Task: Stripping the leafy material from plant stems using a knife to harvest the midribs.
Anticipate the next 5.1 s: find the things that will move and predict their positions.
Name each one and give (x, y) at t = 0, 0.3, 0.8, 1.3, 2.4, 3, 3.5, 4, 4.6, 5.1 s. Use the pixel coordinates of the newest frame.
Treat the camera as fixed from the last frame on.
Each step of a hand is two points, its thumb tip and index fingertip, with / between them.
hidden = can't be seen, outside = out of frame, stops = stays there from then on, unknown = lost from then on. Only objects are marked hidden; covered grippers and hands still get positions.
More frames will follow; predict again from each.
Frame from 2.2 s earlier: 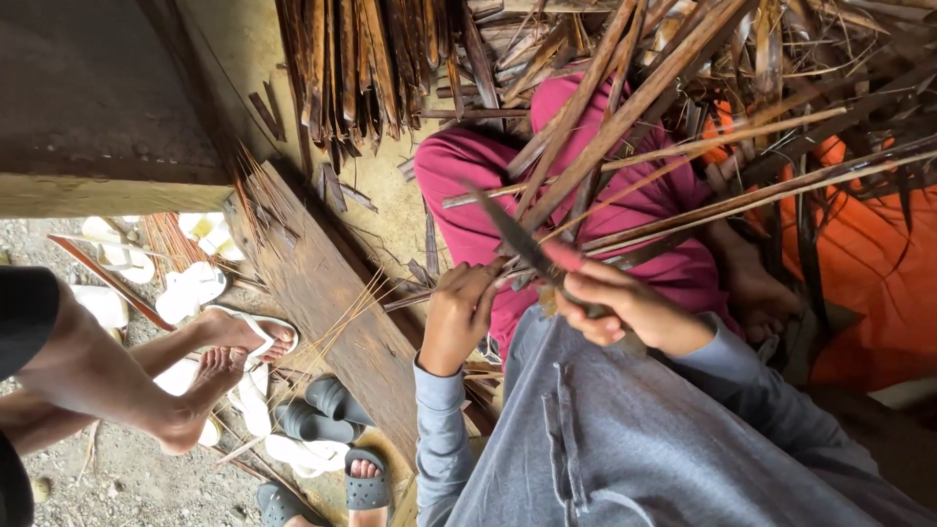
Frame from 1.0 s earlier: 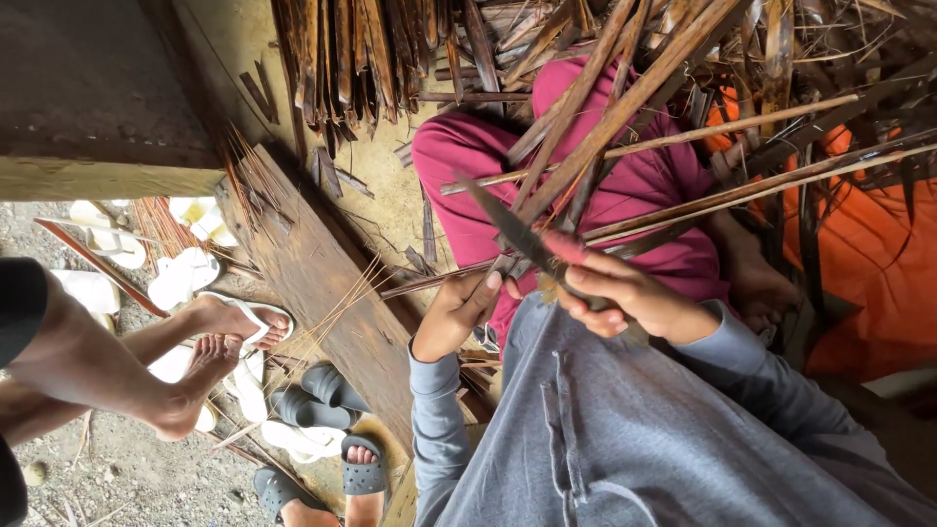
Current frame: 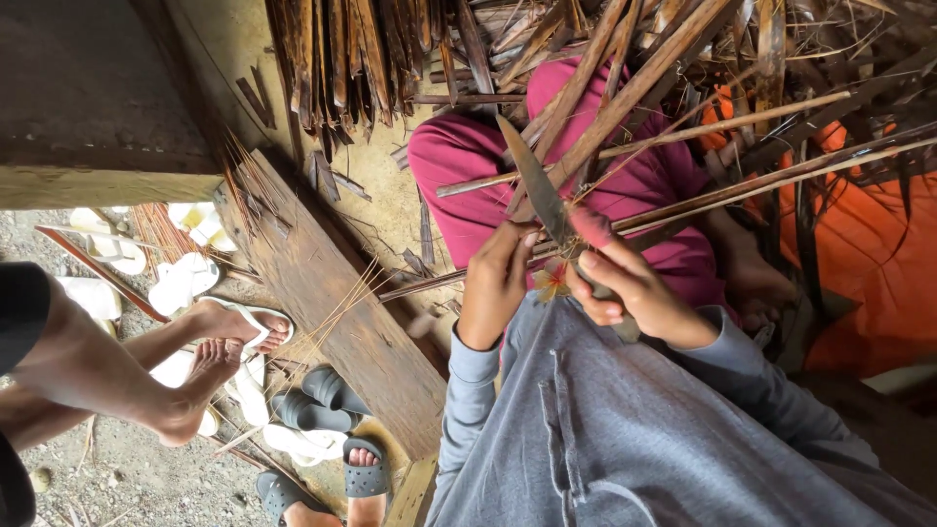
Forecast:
knife: (564, 234) (590, 210) (753, 136) (536, 248) (814, 126) (534, 248) (612, 183) (602, 202) (611, 196) (618, 188)
thin palm midrib: (637, 151) (623, 157) (584, 200) (632, 151) (606, 176) (617, 143) (639, 132) (632, 146) (626, 150) (618, 160)
left hand: (531, 236)/(540, 235) (497, 247)/(499, 259) (383, 272)/(393, 268) (512, 246)/(518, 259) (395, 272)/(401, 272) (498, 251)/(512, 251) (493, 254)/(504, 258) (495, 259)/(507, 263) (480, 267)/(486, 266) (470, 271)/(478, 263)
right hand: (586, 259)/(571, 205) (611, 230)/(595, 179) (755, 165)/(767, 97) (563, 272)/(541, 218) (811, 148)/(840, 65) (563, 269)/(534, 225) (628, 217)/(599, 164) (626, 231)/(594, 173) (633, 228)/(597, 165) (638, 231)/(604, 157)

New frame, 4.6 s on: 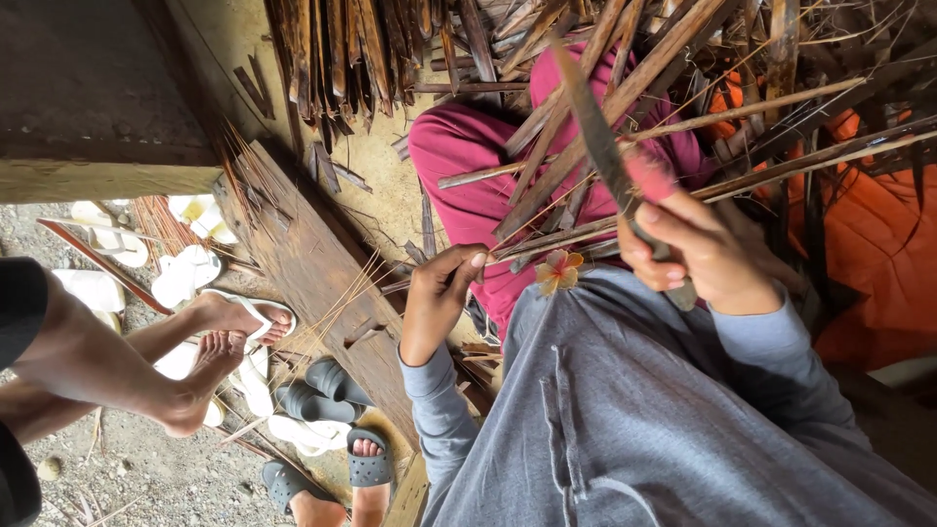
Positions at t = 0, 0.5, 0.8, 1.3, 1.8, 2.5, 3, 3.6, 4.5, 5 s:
knife: (621, 187) (628, 179) (597, 209) (686, 158) (803, 131) (563, 226) (592, 207) (597, 207) (770, 101) (555, 247)
thin palm midrib: (637, 139) (628, 149) (635, 144) (638, 158) (607, 164) (497, 223) (567, 189) (628, 179) (613, 181) (583, 197)
left hand: (484, 260)/(491, 259) (474, 264)/(482, 256) (475, 259)/(489, 256) (455, 271)/(468, 269) (368, 276)/(382, 285) (391, 248)/(398, 244) (542, 268)/(555, 252) (556, 236)/(574, 232) (470, 279)/(494, 271) (538, 250)/(551, 272)
right hand: (643, 220)/(606, 154) (649, 223)/(614, 147) (622, 236)/(585, 183) (706, 197)/(677, 115) (805, 157)/(802, 66) (599, 256)/(562, 201) (623, 238)/(590, 178) (631, 246)/(605, 185) (733, 166)/(730, 165) (586, 267)/(551, 219)

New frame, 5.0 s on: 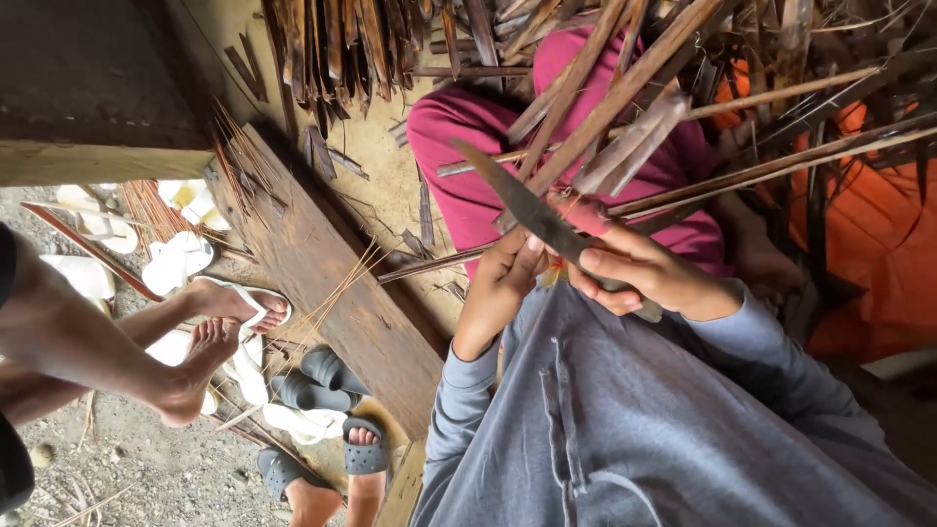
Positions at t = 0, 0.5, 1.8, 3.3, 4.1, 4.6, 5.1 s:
knife: (556, 234) (648, 145) (677, 141) (549, 228) (812, 208) (757, 134) (687, 118)
thin palm midrib: (586, 183) (593, 200) (606, 177) (572, 168) (306, 317) (338, 293) hidden
left hand: (539, 238)/(552, 260) (522, 257)/(540, 272) (535, 245)/(544, 272) (532, 246)/(529, 260) (369, 273)/(382, 262) (337, 261)/(345, 253) (386, 95)/(358, 46)
right hand: (588, 255)/(553, 206) (670, 187)/(638, 162) (695, 182)/(661, 129) (586, 246)/(547, 206) (768, 120)/(756, 131) (767, 107)/(748, 129) (694, 150)/(706, 88)

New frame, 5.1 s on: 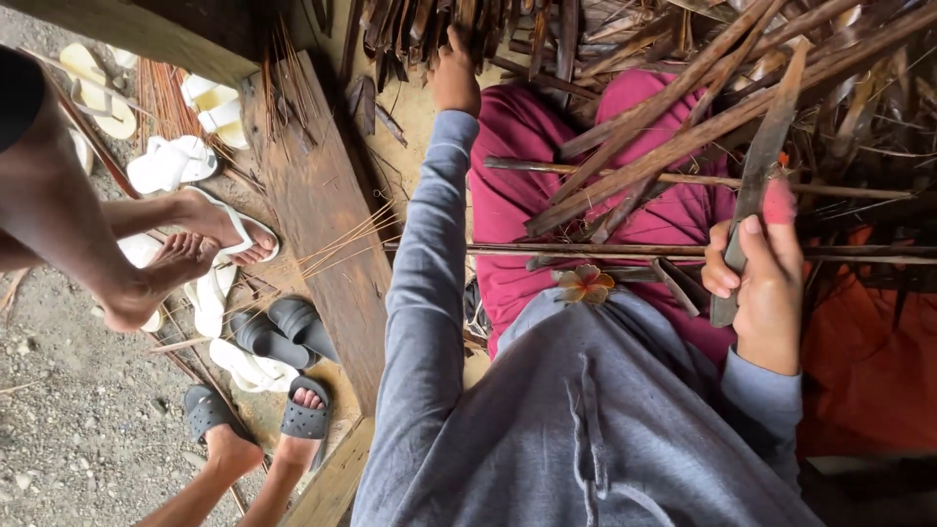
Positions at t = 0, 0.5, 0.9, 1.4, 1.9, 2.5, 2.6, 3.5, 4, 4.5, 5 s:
knife: (751, 190) (676, 196) (677, 195) (625, 219) (617, 229) (621, 252) (625, 253) (636, 244) (631, 247) (632, 254) (624, 253)
dried brown palm leaflet: hidden (423, 22) (445, 20) (537, 46) (741, 145) (752, 156) (745, 155) (759, 156) (815, 191) (772, 168) (749, 158)
left hand: (452, 77)/(444, 22) (412, 86)/(425, 88) (444, 74)/(441, 75) (504, 127)/(515, 129) (596, 239)/(603, 255) (623, 251)/(595, 267) (608, 253)/(598, 255) (600, 240)/(607, 219) (624, 249)/(612, 264) (626, 259)/(606, 278) (616, 247)/(596, 263)
right hand: (749, 220)/(776, 169) (679, 230)/(689, 177) (679, 231)/(693, 178) (640, 256)/(639, 198) (640, 272)/(627, 213) (655, 290)/(658, 309) (659, 289)/(668, 312) (661, 273)/(668, 297) (656, 282)/(663, 304) (667, 292)/(673, 318) (655, 294)/(667, 318)

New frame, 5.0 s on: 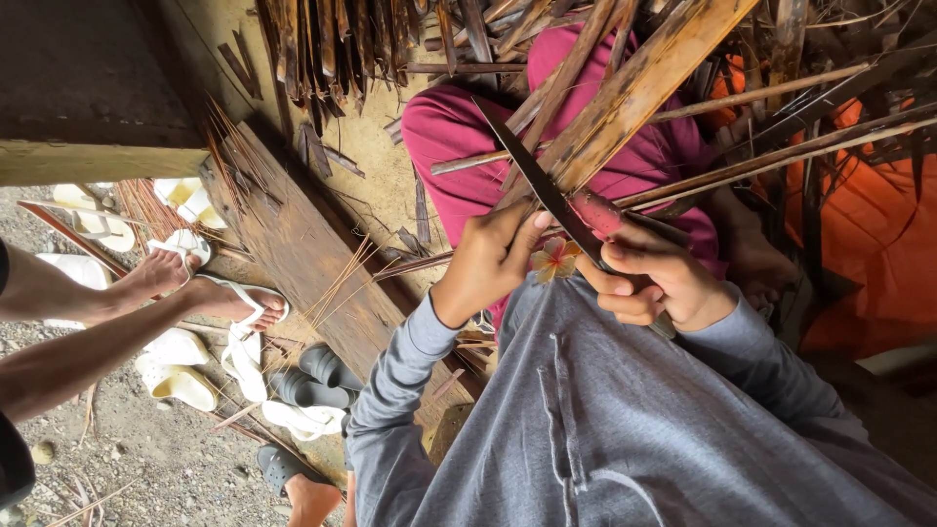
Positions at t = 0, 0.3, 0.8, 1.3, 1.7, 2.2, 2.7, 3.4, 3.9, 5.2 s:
knife: (565, 217) (569, 215) (559, 200) (544, 198) (568, 204) (587, 222) (580, 240) (566, 175) (652, 133) hidden
dried brown palm leaflet: (651, 81) (641, 82) (616, 79) (610, 86) (645, 79) (525, 84) (499, 86) (613, 94) (623, 111) (574, 107)
left hand: (546, 217)/(535, 237) (533, 221)/(541, 204) (521, 205)/(527, 190) (512, 208)/(514, 197) (521, 202)/(530, 212) (482, 197)/(474, 205) (462, 190)/(455, 188) (512, 230)/(508, 234) (492, 261)/(476, 266) (276, 235)/(278, 238)
right hand: (607, 248)/(628, 269) (606, 242)/(624, 265) (588, 223)/(553, 190) (574, 225)/(552, 170) (596, 231)/(566, 183) (621, 250)/(589, 193) (609, 265)/(579, 213) (592, 198)/(575, 156) (657, 151)/(648, 85) unknown

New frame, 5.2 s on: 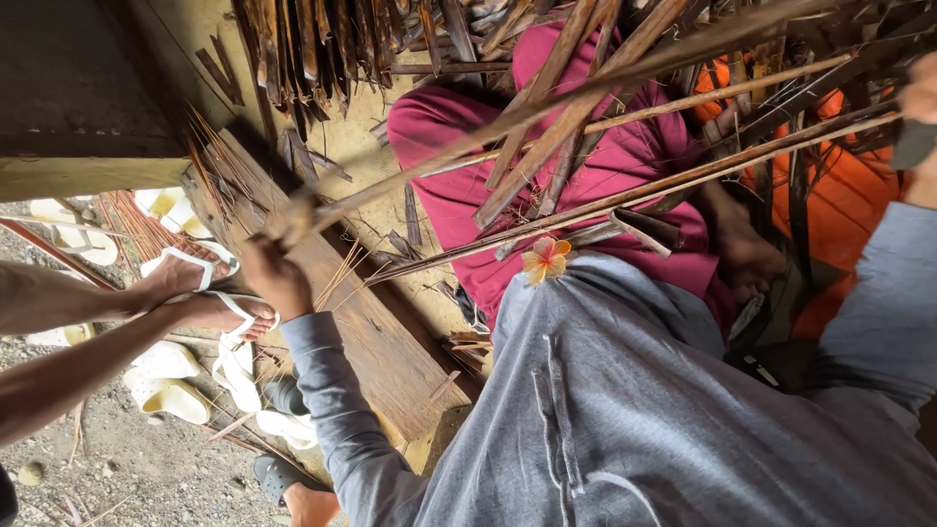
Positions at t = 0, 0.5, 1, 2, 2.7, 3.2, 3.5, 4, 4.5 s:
knife: hidden (856, 147) (531, 167) (583, 146) (527, 220) (636, 125) (692, 106) (787, 87) (520, 232)
dried brown palm leaflet: (556, 105) (313, 93) (566, 83) (667, 59) (681, 65) (646, 93) (609, 124) (593, 134) (655, 104)
left hand: (261, 246)/(263, 249) (328, 198)/(342, 194) (458, 212)/(472, 213) (540, 192)/(531, 162) (505, 215)/(512, 220) (484, 240)/(493, 225) (436, 244)/(445, 222) (407, 237)/(412, 218) (499, 221)/(497, 232)

